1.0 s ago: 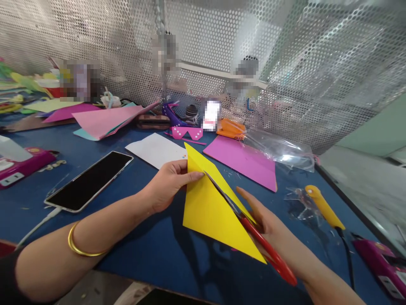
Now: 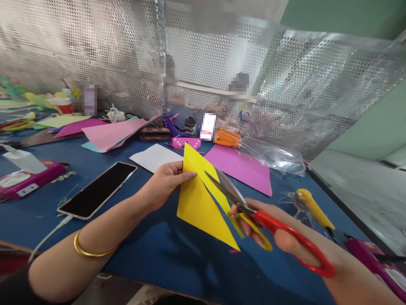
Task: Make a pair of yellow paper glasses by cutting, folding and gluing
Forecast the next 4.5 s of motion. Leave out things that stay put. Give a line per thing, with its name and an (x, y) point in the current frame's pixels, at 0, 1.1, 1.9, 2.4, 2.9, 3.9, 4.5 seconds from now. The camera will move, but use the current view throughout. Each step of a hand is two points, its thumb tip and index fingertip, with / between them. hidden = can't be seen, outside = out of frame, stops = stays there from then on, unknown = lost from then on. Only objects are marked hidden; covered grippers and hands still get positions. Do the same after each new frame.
red and yellow handled scissors: (255, 216) (246, 211) (237, 215) hidden hidden (232, 217) (232, 216)
folded yellow paper triangle: (200, 203) (198, 198) (202, 204) (205, 212) stops
left hand: (201, 174)/(201, 170) (198, 171)/(198, 168) (202, 177)/(200, 172) (206, 186)/(204, 177) (208, 189)/(206, 179) (208, 189)/(206, 179) (203, 176)/(197, 178)
right hand: (285, 234)/(233, 213) (265, 223)/(229, 214) (241, 229)/(231, 231) unknown

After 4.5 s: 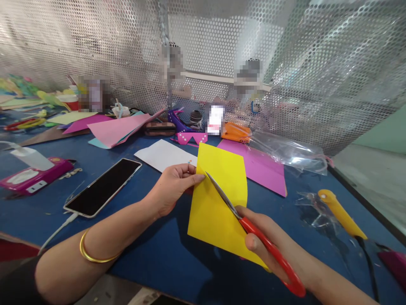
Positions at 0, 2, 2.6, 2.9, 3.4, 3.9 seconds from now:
folded yellow paper triangle: (213, 215) (215, 223) (216, 220) (214, 224) stops
left hand: (210, 175)/(203, 177) (214, 183)/(208, 185) (211, 174)/(204, 180) (209, 174)/(205, 181) (210, 175)/(206, 181) (212, 176)/(207, 184)
right hand: (243, 239)/(223, 227) (234, 235)/(231, 234) (231, 231)/(232, 234) (234, 234)/(233, 236) (227, 228)/(234, 234) (227, 229)/(234, 236)

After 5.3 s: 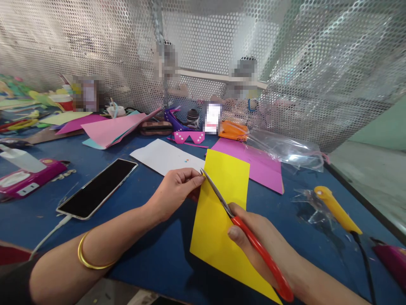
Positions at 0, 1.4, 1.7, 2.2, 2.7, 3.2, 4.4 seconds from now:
red and yellow handled scissors: (235, 220) (236, 229) hidden (306, 238) (302, 248) stops
folded yellow paper triangle: (214, 227) (214, 231) (203, 209) (179, 170) (184, 172) (191, 174) (197, 195)
yellow paper offcut: hidden hidden (234, 195) (234, 195) (228, 187) (265, 117) (261, 148)
left hand: (210, 177)/(206, 187) (209, 178)/(205, 186) (193, 165)/(190, 167) (167, 138)/(168, 139) unknown
right hand: (222, 223)/(229, 232) (221, 219)/(228, 227) (267, 194)/(252, 191) (282, 219)/(286, 220) (231, 224)/(235, 209) (289, 154)/(289, 147) (224, 189)/(223, 198)

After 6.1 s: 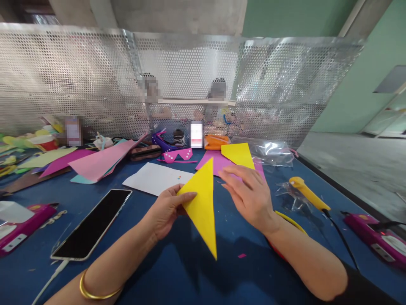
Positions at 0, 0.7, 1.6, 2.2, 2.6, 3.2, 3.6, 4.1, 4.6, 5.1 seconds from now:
red and yellow handled scissors: (282, 219) (282, 219) (282, 219) (268, 216) (274, 216) (229, 186) (229, 192) (222, 195) stops
folded yellow paper triangle: (202, 203) (199, 220) (193, 205) (189, 196) (191, 199) (198, 203) (199, 206) (199, 203) (199, 204) (201, 206)
left hand: (201, 195)/(198, 192) (199, 190)/(198, 192) (197, 191)/(194, 189) (188, 184)/(184, 182) (191, 184)/(188, 183) (202, 184)/(200, 186) (202, 187)/(202, 188) (203, 187)/(202, 187) (206, 189)/(205, 189) (206, 189)/(204, 191)
right hand: (223, 185)/(218, 180) (211, 209)/(216, 213) (221, 200)/(225, 208) (281, 228)/(271, 209) (282, 228)/(272, 213) (235, 203)/(229, 184) (237, 218)/(231, 191) (232, 220)/(228, 193) (231, 218)/(227, 194) (232, 222)/(223, 197)

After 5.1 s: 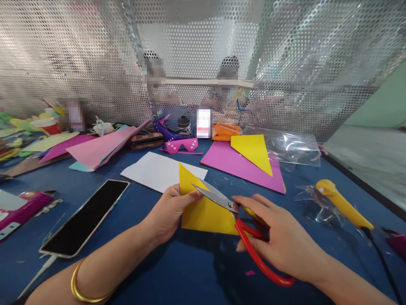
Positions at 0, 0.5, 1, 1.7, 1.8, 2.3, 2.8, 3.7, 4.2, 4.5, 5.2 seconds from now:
red and yellow handled scissors: (237, 212) (243, 207) (239, 212) (239, 214) (240, 215) (237, 214) (236, 215) (243, 208) (243, 214) (241, 218) (253, 217)
folded yellow paper triangle: (203, 212) (206, 213) (205, 215) (205, 217) (205, 217) (204, 217) (204, 216) (215, 233) (217, 236) (216, 243) (220, 241)
left hand: (210, 192)/(207, 191) (206, 188)/(204, 186) (206, 188)/(203, 186) (208, 189)/(205, 190) (208, 189)/(205, 189) (210, 192)/(206, 191) (208, 191)/(205, 189) (221, 207)/(221, 206) (223, 207)/(221, 204) (217, 197)/(216, 210) (200, 182)/(201, 192)
right hand: (240, 232)/(230, 200) (244, 221)/(234, 198) (239, 238)/(232, 202) (249, 230)/(234, 204) (248, 230)/(233, 203) (244, 229)/(232, 204) (242, 224)/(230, 203) (233, 223)/(231, 202) (230, 225)/(228, 197) (228, 229)/(225, 203) (235, 229)/(229, 205)

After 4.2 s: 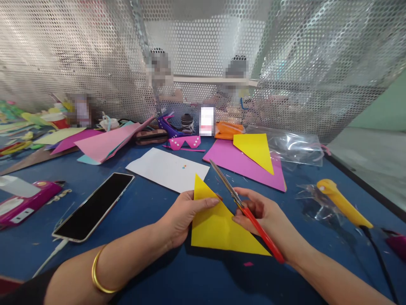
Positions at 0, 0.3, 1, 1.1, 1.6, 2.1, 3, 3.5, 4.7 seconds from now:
red and yellow handled scissors: (242, 208) (242, 211) (250, 206) (252, 208) (272, 220) (276, 201) (278, 195) (277, 192) (271, 196)
folded yellow paper triangle: (217, 228) (216, 234) (220, 232) (220, 231) (217, 246) (239, 212) (247, 211) (249, 212) (244, 215)
left hand: (224, 200)/(221, 198) (218, 191)/(216, 203) (202, 176)/(203, 186) (197, 169)/(202, 185) (238, 226)/(233, 227) (238, 207)/(220, 204) (234, 224)/(229, 180) (234, 221)/(236, 183) (220, 220)/(230, 188)
right hand: (230, 217)/(228, 192) (228, 222)/(226, 198) (234, 221)/(229, 200) (237, 222)/(232, 198) (264, 225)/(262, 196) (254, 214)/(253, 192) (258, 201)/(256, 186) (259, 202)/(255, 187) (254, 207)/(254, 192)

